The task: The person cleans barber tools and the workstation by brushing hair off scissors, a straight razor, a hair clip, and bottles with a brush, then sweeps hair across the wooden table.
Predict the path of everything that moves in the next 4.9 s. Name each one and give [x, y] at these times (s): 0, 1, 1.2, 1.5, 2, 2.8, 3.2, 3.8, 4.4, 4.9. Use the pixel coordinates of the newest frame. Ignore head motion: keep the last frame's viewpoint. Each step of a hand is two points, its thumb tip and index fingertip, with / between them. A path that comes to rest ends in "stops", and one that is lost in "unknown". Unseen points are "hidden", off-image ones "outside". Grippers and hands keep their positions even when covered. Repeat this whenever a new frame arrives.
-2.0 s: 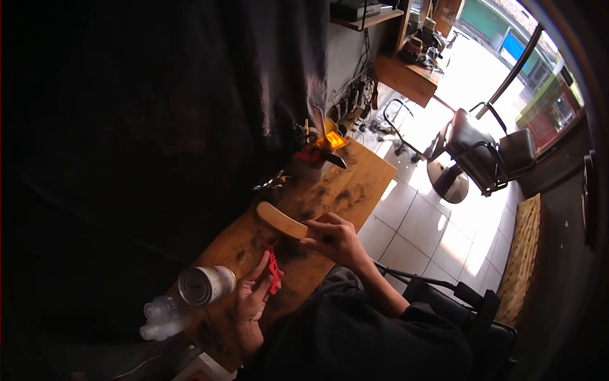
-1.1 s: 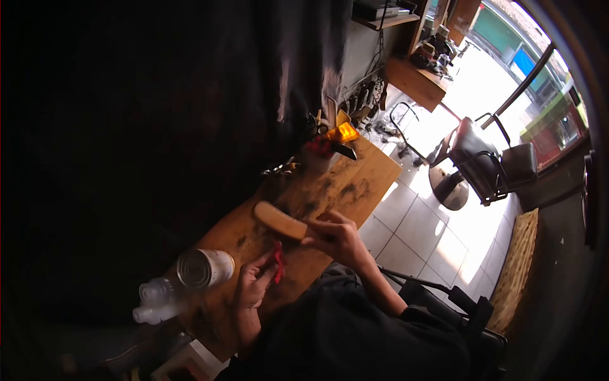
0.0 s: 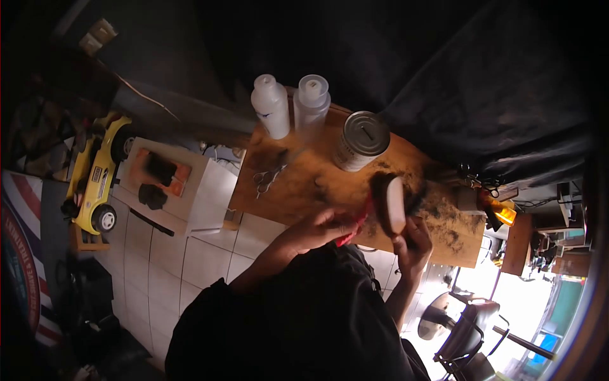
wooden hair brush: [393, 207] [374, 228] [385, 226] [416, 242] [426, 248] [469, 220] [470, 215] [488, 228] [514, 242] [511, 234]
red hair clip: [354, 227] [336, 234] [369, 228] [408, 208] [431, 221] [442, 217] [440, 225] [482, 206] [515, 187] [506, 194]
left hand: [356, 226]/[363, 222] [343, 219]/[355, 216] [371, 213]/[378, 223] [403, 207]/[407, 215] [429, 220]/[431, 220] [440, 213]/[444, 215] [441, 222]/[441, 224] [462, 250]/[466, 243] [514, 194]/[521, 177] [504, 198]/[511, 189]
right hand: [387, 237]/[400, 220] [371, 260]/[383, 238] [385, 257]/[398, 239] [417, 267]/[429, 247] [430, 269]/[440, 249] [459, 245]/[469, 233] [464, 239]/[472, 226] [488, 252]/[487, 232] [515, 254]/[501, 241] [514, 244]/[498, 237]

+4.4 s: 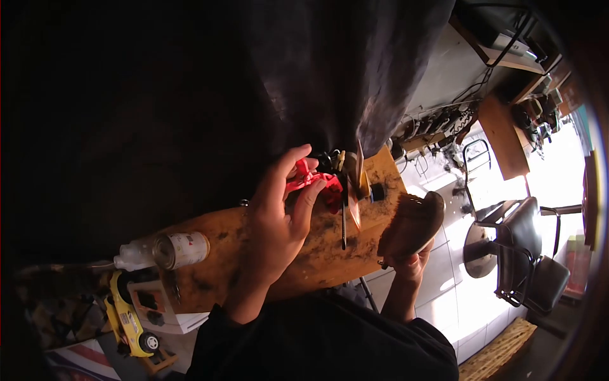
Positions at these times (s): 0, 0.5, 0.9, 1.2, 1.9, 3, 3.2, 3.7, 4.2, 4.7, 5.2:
wooden hair brush: [415, 227] [406, 214] [410, 221] [385, 257] [196, 286] [191, 286] [192, 286] [199, 311] [220, 310] [221, 290] [215, 300]
red hair clip: [304, 178] [328, 182] hidden hidden hidden hidden hidden hidden hidden hidden hidden
silver barber scissors: [175, 286] [175, 286] [175, 286] [175, 286] [175, 286] [183, 271] [185, 285] [192, 297] [211, 290] [214, 274] [217, 277]
left hand: [320, 184]/[307, 149] [331, 188]/[331, 165] [327, 194]/[319, 167] [303, 249]/[297, 239] [192, 292]/[188, 289] [189, 283]/[184, 281] [187, 292]/[184, 288] [179, 293]/[193, 283] [215, 310]/[215, 279] [218, 296]/[212, 270] [213, 284]/[222, 280]
right hand: [414, 259]/[391, 236] [407, 240]/[383, 232] [405, 260]/[393, 235] [358, 271]/[364, 243] [210, 305]/[211, 288] [203, 305]/[204, 291] [204, 306]/[207, 292] [213, 322]/[206, 304] [235, 312]/[231, 295] [240, 309]/[237, 290] [234, 315]/[227, 291]

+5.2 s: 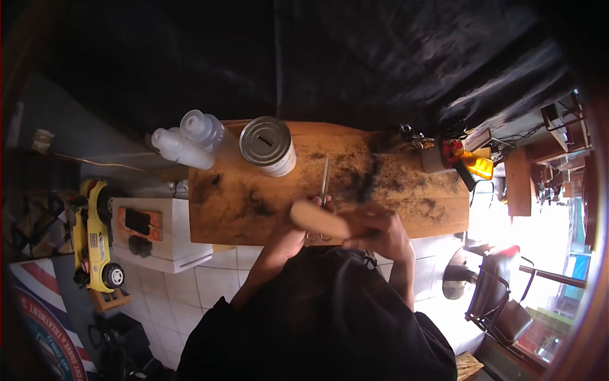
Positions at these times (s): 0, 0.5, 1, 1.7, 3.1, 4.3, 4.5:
wooden hair brush: [323, 221] [318, 229] [320, 242] [364, 193] [350, 206] [373, 188] [349, 210]
silver barber scissors: [324, 195] [324, 198] [321, 194] [330, 191] [330, 214] [339, 177] [335, 169]
left hand: [317, 201]/[326, 201] [303, 187]/[337, 184] [317, 192]/[326, 172] [327, 200]/[332, 175] [323, 215]/[337, 203] [330, 174]/[342, 151] [332, 167]/[340, 147]
right hand: [348, 242]/[350, 210] [343, 250]/[342, 219] [348, 259]/[343, 229] [341, 225]/[347, 196] [359, 232]/[377, 217] [374, 221]/[385, 223] [360, 240]/[372, 231]

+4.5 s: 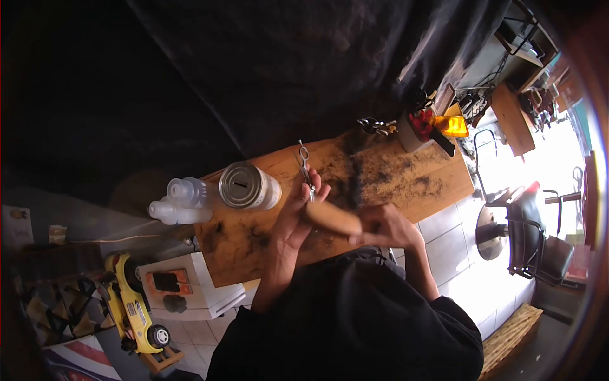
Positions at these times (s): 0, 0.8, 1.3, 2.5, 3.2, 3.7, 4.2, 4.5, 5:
wooden hair brush: [335, 220] [349, 180] [351, 178] [333, 255] [354, 169] [347, 175] [335, 247] [343, 196] [365, 206]
silver barber scissors: [310, 187] [327, 203] [325, 208] [316, 202] [329, 222] [328, 219] [317, 206] [319, 209] [337, 187]
left hand: [305, 187]/[309, 165] [330, 220]/[323, 181] [312, 207]/[315, 182] [303, 196]/[316, 183] [300, 196]/[341, 190] [288, 193]/[338, 189] [289, 185]/[320, 175] [313, 197]/[307, 173] [319, 194]/[335, 182]
right hand: [352, 245]/[365, 232] [357, 212]/[371, 198] [360, 208]/[374, 198] [363, 267]/[361, 245] [356, 199]/[371, 184] [355, 203]/[369, 189] [360, 261]/[360, 237] [342, 240]/[352, 215] [367, 248]/[356, 219]

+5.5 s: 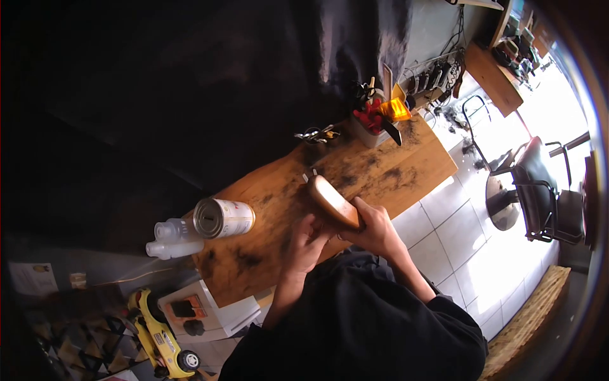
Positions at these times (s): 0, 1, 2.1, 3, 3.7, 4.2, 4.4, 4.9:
wooden hair brush: [335, 203] [360, 157] [344, 175] [222, 297] [195, 307] [186, 313] [182, 309] [178, 305]
silver barber scissors: [310, 182] [328, 155] hidden hidden hidden hidden hidden hidden
left hand: [332, 227]/[329, 213] [315, 150]/[320, 141] [312, 202]/[312, 199] [224, 307]/[223, 303] [202, 307]/[198, 299] [178, 300]/[167, 306] [180, 298]/[170, 305] [180, 297]/[171, 302]
right hand: [341, 232]/[353, 215] [360, 187]/[365, 174] [351, 205]/[348, 191] [234, 317]/[229, 296] [206, 321]/[199, 304] [197, 325]/[189, 311] [192, 322]/[185, 308] [188, 318]/[181, 304]

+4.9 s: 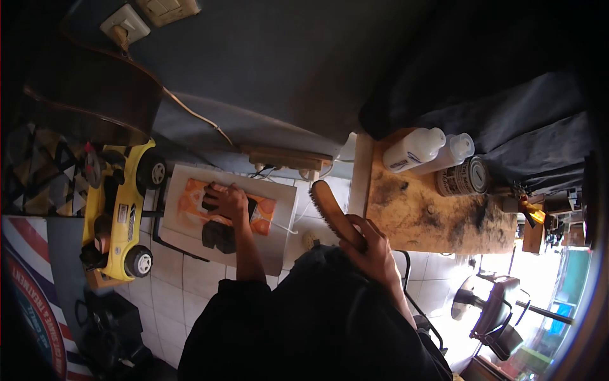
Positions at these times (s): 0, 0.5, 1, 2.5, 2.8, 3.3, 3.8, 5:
wooden hair brush: [334, 213] [334, 216] [358, 217] [432, 282] [477, 288] [499, 303] [511, 293] [524, 239]
left hand: [234, 186]/[212, 185] [248, 178]/[234, 171] [341, 204]/[339, 185] [417, 276]/[432, 260] [463, 286]/[475, 274] [489, 300]/[497, 294] [499, 288]/[507, 282] [524, 243]/[528, 241]
right hand: [345, 244]/[351, 218] [347, 247]/[351, 222] [365, 250]/[372, 224] [449, 277]/[436, 268] [482, 298]/[484, 285] [511, 325]/[509, 315] [521, 313]/[521, 310] [530, 254]/[530, 251]

